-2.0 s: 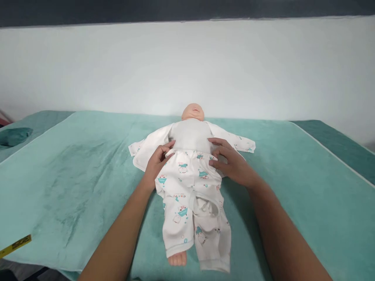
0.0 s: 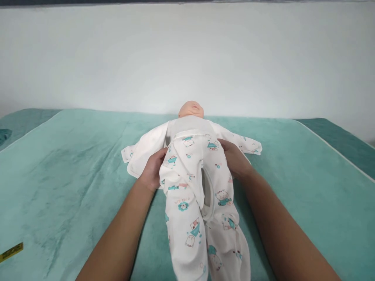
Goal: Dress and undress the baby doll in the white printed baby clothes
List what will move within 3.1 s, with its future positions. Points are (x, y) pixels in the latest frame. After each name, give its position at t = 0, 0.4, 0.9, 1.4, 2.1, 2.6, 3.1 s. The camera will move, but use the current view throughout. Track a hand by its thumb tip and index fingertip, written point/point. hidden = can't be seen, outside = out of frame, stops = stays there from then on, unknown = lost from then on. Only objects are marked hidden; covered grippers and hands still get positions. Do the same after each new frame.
white printed baby pants: (199, 201) (196, 199) (196, 197) (200, 195) (199, 187) (198, 186) (198, 182)
left hand: (174, 151)/(179, 156) (172, 145)/(170, 149) (169, 139)/(168, 143) (175, 139)/(177, 133) (177, 129)/(177, 132) (170, 126)/(170, 130) (174, 131)/(173, 130)
right hand: (209, 153)/(205, 149) (212, 156)/(206, 148) (212, 150)/(208, 145) (218, 142)/(213, 135) (211, 129)/(212, 135) (208, 125)/(209, 131) (207, 125)/(208, 126)

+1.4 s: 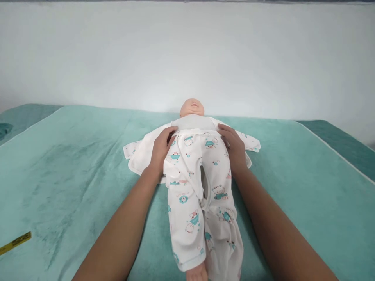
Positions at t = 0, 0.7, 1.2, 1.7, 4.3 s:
white printed baby pants: (200, 194) (199, 186) (198, 184) (198, 180) hidden
left hand: (176, 137)/(178, 132) (179, 127)/(179, 130) (171, 124)/(171, 128) (175, 129)/(175, 129) unknown
right hand: (219, 141)/(214, 134) (212, 128)/(214, 134) (210, 124)/(210, 130) (209, 124)/(210, 125) unknown

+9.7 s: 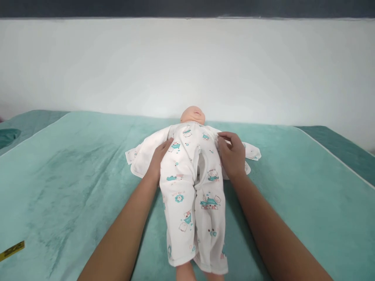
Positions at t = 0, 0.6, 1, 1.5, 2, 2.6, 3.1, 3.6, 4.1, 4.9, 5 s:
white printed baby pants: (193, 189) (194, 188) (193, 189) (194, 203) (194, 220) (193, 218) (202, 232) (201, 232) (192, 214) stops
left hand: (174, 139)/(179, 146) (174, 141)/(178, 137) (165, 148)/(168, 140) (149, 239)/(157, 228) outside outside outside outside (164, 188)/(172, 176) (181, 186)/(186, 177) (180, 187)/(184, 178)
right hand: (222, 139)/(219, 136) (200, 128)/(203, 132) (210, 132)/(207, 129) (202, 270)/(186, 257) outside outside/(228, 267) outside outside (216, 181)/(211, 176) (209, 184)/(204, 183) (209, 195)/(207, 192)

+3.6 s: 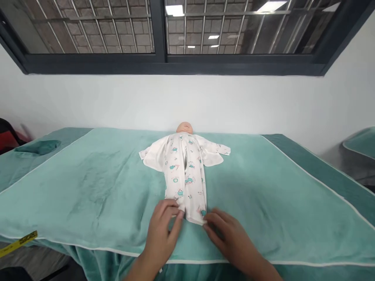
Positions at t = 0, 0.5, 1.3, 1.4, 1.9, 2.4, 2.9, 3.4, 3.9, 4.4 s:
left hand: (179, 215)/(182, 219) (166, 171)/(171, 164) (177, 167)/(180, 162) (176, 167)/(179, 163) (170, 170)/(171, 172) (153, 170)/(159, 170) (149, 163)/(146, 160) (147, 163)/(147, 161) (147, 163)/(147, 162) (144, 163)/(144, 159)
right hand: (207, 228)/(205, 229) (199, 165)/(196, 163) (195, 166)/(192, 167) (194, 172)/(193, 171) (202, 177)/(200, 180) (217, 172)/(212, 168) (208, 150)/(207, 151) (182, 155)/(179, 155) (172, 142)/(172, 140) (170, 140)/(174, 141)

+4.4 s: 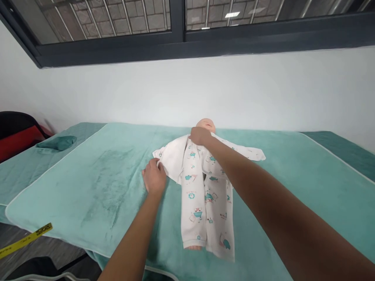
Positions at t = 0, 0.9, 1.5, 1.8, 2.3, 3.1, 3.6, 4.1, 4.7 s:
left hand: (159, 165)/(159, 161) (159, 165)/(158, 160) (160, 165)/(159, 161) (160, 165)/(160, 160) (160, 165)/(162, 161) (213, 158)/(218, 152) (206, 174)/(211, 171) (181, 179)/(184, 181) (191, 139)/(195, 139)
right hand: (189, 139)/(192, 140) (230, 184)/(229, 185) (229, 199)/(226, 184) (220, 176)/(214, 174) (215, 171)/(211, 173) (206, 144)/(203, 138) (197, 135)/(201, 135) (204, 133)/(205, 136) (213, 126)/(215, 136)

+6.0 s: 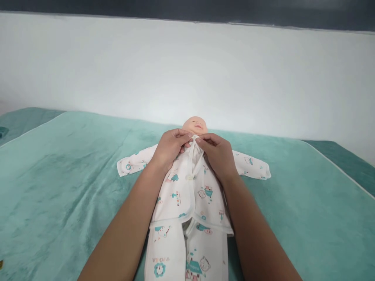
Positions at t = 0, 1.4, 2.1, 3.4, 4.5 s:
left hand: (193, 137)/(193, 139) (191, 142)/(193, 136) (192, 142)/(193, 136) (195, 138)/(194, 135) (193, 157)/(190, 161)
right hand: (198, 140)/(197, 142) (195, 143)/(196, 144) (199, 143)/(196, 140) (198, 143)/(195, 137) (202, 165)/(212, 167)

